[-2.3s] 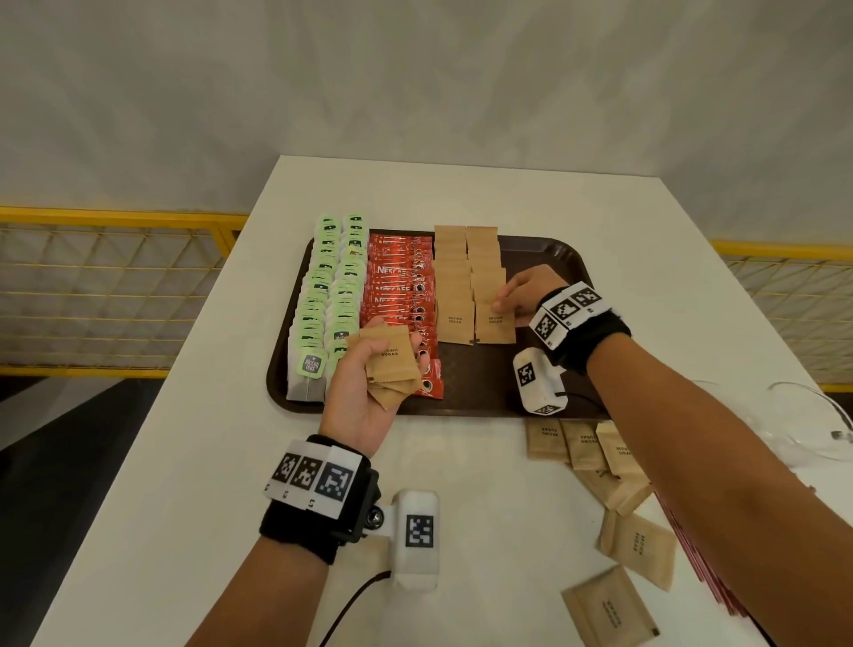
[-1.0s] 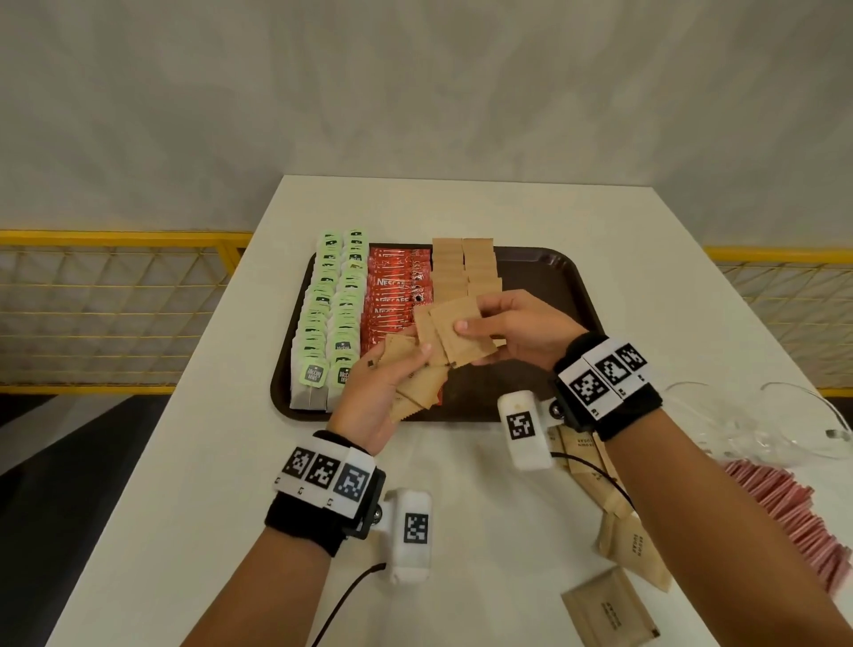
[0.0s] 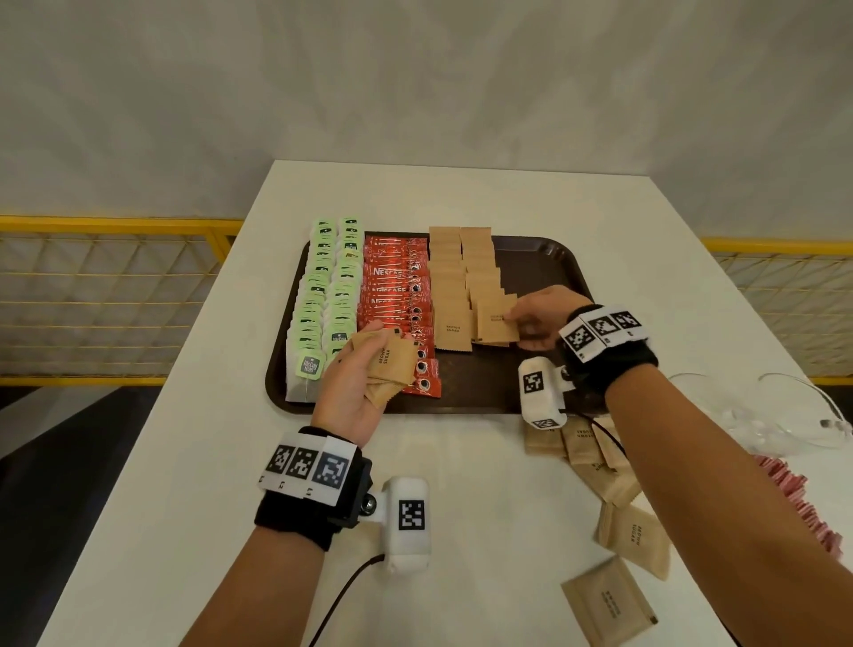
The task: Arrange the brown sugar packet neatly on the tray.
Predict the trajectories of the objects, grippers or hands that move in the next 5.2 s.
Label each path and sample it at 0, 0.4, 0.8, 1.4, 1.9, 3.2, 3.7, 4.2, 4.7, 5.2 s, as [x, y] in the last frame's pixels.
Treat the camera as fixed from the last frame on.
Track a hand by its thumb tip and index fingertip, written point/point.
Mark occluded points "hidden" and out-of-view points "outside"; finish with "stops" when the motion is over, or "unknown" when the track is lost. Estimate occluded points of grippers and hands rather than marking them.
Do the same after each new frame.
small stack of brown sugar packets: [388, 365] [394, 364] [407, 356] [421, 357] [415, 377] [403, 384] [401, 382] [407, 380] [449, 361] [481, 384]
pair of brown sugar packets: hidden hidden hidden [454, 314] [454, 323] [470, 329] [511, 317] [495, 335] [497, 345] [497, 345]
left hand: [388, 330]/[385, 317] [396, 332]/[393, 319] [416, 343]/[408, 310] [423, 333]/[431, 304] [429, 330]/[427, 324] [417, 333]/[410, 320] [415, 331]/[408, 318] [419, 358]/[421, 330] [431, 315]/[450, 295] [476, 361]/[489, 346]
right hand: [506, 320]/[505, 316] [497, 332]/[507, 323] [482, 296]/[498, 292] [464, 321]/[467, 306] [455, 332]/[451, 321] [464, 334]/[476, 318] [515, 321]/[513, 319] [500, 341]/[513, 343] [475, 334]/[485, 338] [496, 385]/[505, 385]

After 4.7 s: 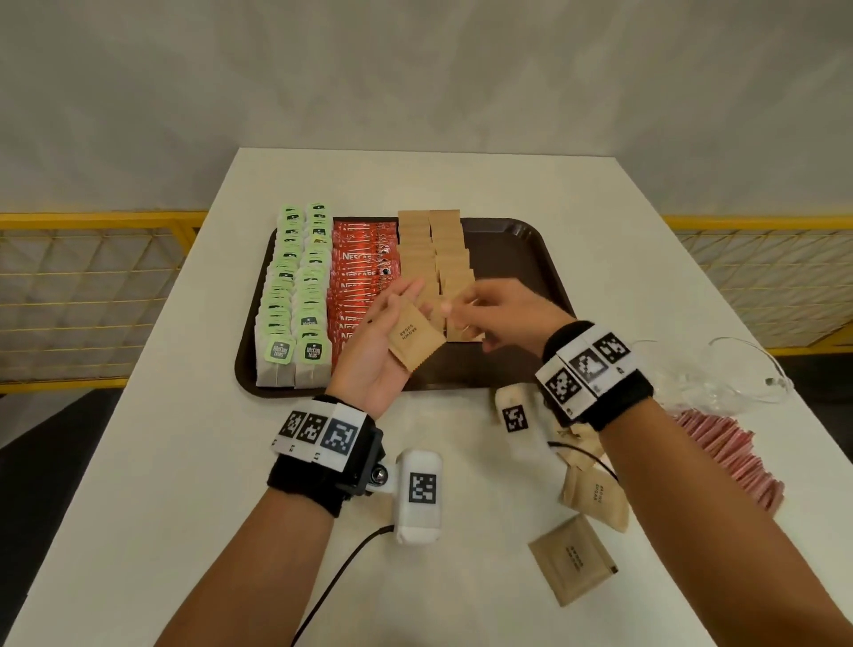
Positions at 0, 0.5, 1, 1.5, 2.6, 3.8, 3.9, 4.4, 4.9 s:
small stack of brown sugar packets: [414, 337] [445, 358] [433, 319] [426, 329] stops
bunch of brown sugar packets: [582, 454] [582, 454] [582, 454] [582, 454] [582, 454] [566, 457] [553, 469] [514, 474] [473, 484]
brown sugar packet: [573, 559] [573, 559] [573, 559] [573, 559] [573, 559] [547, 560] [542, 572] [529, 572] [511, 566]
left hand: [395, 293]/[413, 273] [440, 336]/[453, 321] [422, 352]/[414, 323] [415, 377]/[431, 367] [425, 383]/[409, 347] [551, 467]/[561, 439] [536, 461]/[547, 441] [467, 487]/[483, 407] [441, 535]/[481, 405]
right hand: [439, 310]/[450, 315] [460, 358]/[468, 357] [448, 307]/[442, 298] [427, 317]/[433, 308] [426, 295]/[426, 290] [540, 560]/[539, 462] [536, 570]/[523, 477] [519, 559]/[502, 470] [488, 552]/[488, 449]

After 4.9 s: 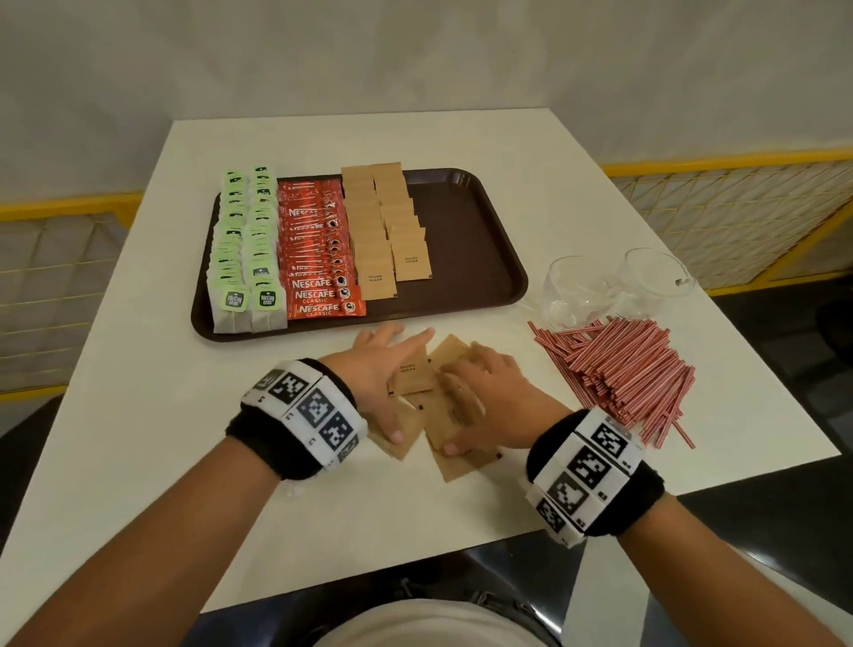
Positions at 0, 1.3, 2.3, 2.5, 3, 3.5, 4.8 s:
bunch of brown sugar packets: [425, 391] [394, 376] [343, 340] [312, 349] [313, 351] [293, 343] [318, 310]
brown sugar packet: [462, 454] [434, 423] [446, 430] [439, 431] [375, 351] [359, 303] [373, 282]
left hand: [401, 439]/[430, 328] [389, 423]/[377, 341] [346, 306]/[366, 289] [320, 313]/[335, 309] [323, 329]/[336, 314] [303, 324]/[302, 298] [356, 315]/[350, 284]
right hand: [442, 446]/[439, 365] [381, 397]/[398, 359] [383, 328]/[376, 312] [434, 442]/[437, 387] [389, 350]/[378, 310] [382, 301]/[384, 296] [398, 275]/[391, 274]

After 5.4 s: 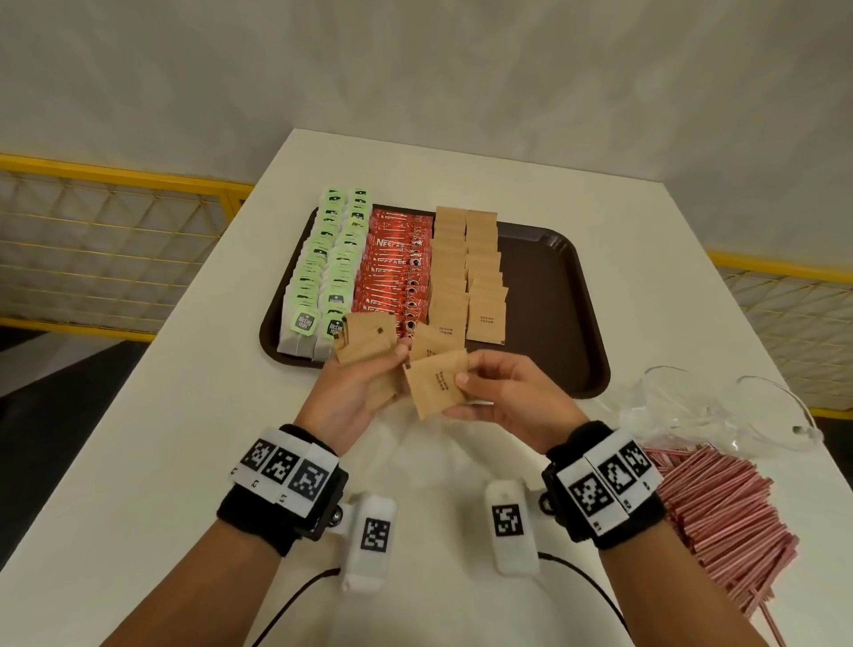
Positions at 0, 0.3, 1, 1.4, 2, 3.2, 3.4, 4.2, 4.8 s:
bunch of brown sugar packets: [373, 352] [392, 378] [389, 394] [390, 383] [379, 367] [383, 368] [389, 372] [396, 368] [378, 377]
brown sugar packet: [439, 382] [427, 442] [491, 332] [486, 333] hidden hidden hidden hidden hidden
pair of brown sugar packets: hidden hidden hidden hidden [449, 336] [454, 357] [466, 341] [448, 344] [465, 339]
left hand: [408, 342]/[412, 325] [424, 379]/[430, 365] [416, 398]/[413, 385] [416, 381]/[415, 373] [386, 329]/[402, 328] [422, 369]/[409, 330] [415, 360]/[408, 332] [432, 352]/[431, 334] [404, 340]/[402, 339]
right hand: [455, 379]/[451, 375] [437, 423]/[432, 426] [494, 317]/[489, 311] [487, 313]/[486, 305] [461, 349]/[452, 343] [444, 357]/[436, 334] [458, 344]/[452, 318] [442, 343]/[434, 329] [459, 342]/[473, 339]

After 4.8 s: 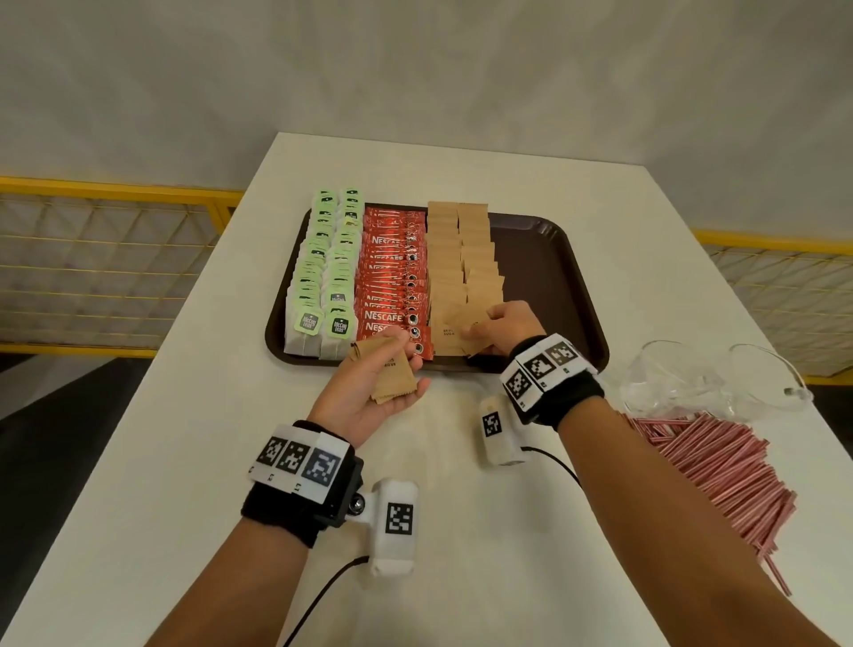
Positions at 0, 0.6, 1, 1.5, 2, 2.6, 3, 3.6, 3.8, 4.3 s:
bunch of brown sugar packets: [388, 370] [402, 357] [406, 355] [404, 357] [400, 355] [400, 365] [394, 355] [382, 366] [388, 366] [429, 367]
pair of brown sugar packets: [467, 328] [491, 329] [488, 333] hidden hidden hidden hidden hidden hidden hidden
pair of brown sugar packets: hidden hidden hidden [450, 345] [455, 354] [463, 349] [454, 337] [477, 321] [471, 333] [498, 336]
left hand: [410, 331]/[408, 331] [409, 352]/[426, 326] [420, 356]/[425, 328] [437, 347]/[442, 324] [431, 349]/[435, 327] [436, 351]/[430, 333] [431, 331]/[426, 318] [417, 344]/[418, 332] [425, 349]/[425, 336] [463, 341]/[461, 350]
right hand: [461, 331]/[474, 328] [494, 334]/[508, 328] [504, 320]/[514, 322] [446, 347]/[444, 339] [451, 357]/[438, 345] [463, 361]/[467, 331] [457, 348]/[457, 324] [473, 312]/[476, 311] [460, 325]/[472, 323] [496, 327]/[491, 318]

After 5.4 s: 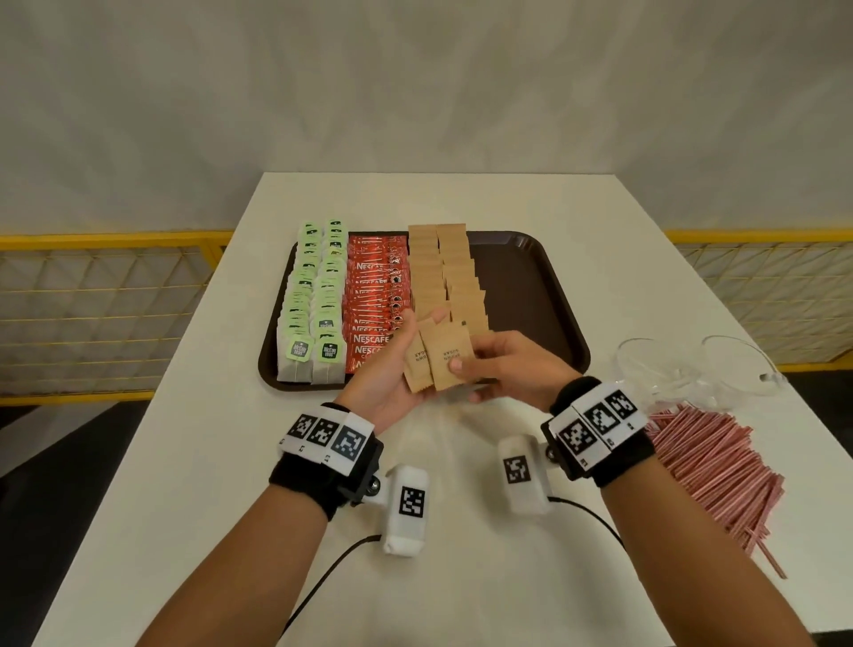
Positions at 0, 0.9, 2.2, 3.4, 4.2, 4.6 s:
bunch of brown sugar packets: [421, 358] [445, 350] [443, 355] [440, 355] hidden hidden
brown sugar packet: [450, 354] [466, 347] [479, 354] stops
left hand: [410, 309]/[449, 310] [462, 330]/[462, 297] [438, 349]/[440, 324] [452, 365]/[442, 328] [468, 360]/[462, 321] [466, 355]/[452, 315]
right hand: [450, 366]/[437, 357] [448, 341]/[452, 336] [488, 353]/[487, 335] [472, 336]/[485, 304] [471, 293]/[487, 272] [477, 286]/[486, 263]

